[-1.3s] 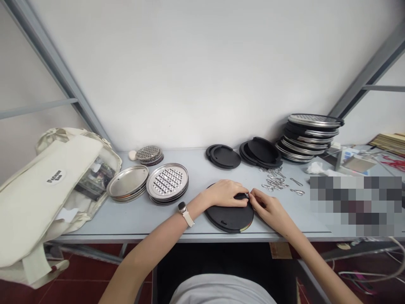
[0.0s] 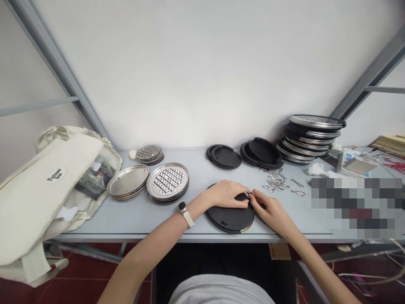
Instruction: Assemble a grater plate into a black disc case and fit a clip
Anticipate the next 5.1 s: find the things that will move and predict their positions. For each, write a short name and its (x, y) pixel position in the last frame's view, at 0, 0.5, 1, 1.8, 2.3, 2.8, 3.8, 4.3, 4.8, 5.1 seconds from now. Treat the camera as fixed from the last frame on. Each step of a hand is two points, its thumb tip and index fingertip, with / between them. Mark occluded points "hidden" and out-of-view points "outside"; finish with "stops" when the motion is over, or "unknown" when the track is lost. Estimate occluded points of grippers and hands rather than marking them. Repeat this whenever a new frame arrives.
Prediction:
left hand: (248, 203)/(247, 200) (248, 204)/(247, 197) (248, 203)/(245, 196) (247, 203)/(245, 198) (246, 204)/(245, 199) (246, 203)/(246, 198) (246, 204)/(246, 200) (244, 199)/(247, 194) (246, 203)/(238, 200) (245, 205)/(237, 202)

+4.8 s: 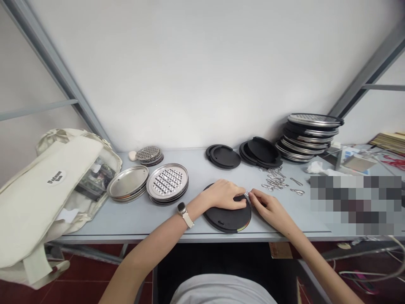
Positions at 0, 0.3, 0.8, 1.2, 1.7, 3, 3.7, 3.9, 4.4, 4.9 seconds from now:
left hand: (245, 203)/(237, 200) (244, 204)/(236, 201) (246, 205)/(246, 196) (246, 205)/(245, 198) stops

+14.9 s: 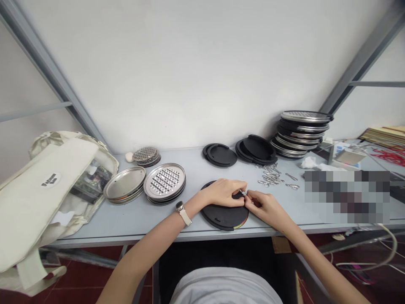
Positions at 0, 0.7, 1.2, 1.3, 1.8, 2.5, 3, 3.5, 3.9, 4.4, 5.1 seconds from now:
right hand: (246, 199)/(254, 207) (245, 195)/(245, 203) (244, 195)/(249, 205) (244, 195)/(250, 205) (245, 195)/(251, 202) (244, 195)/(249, 201) (245, 194)/(250, 202) (245, 195)/(251, 205) stops

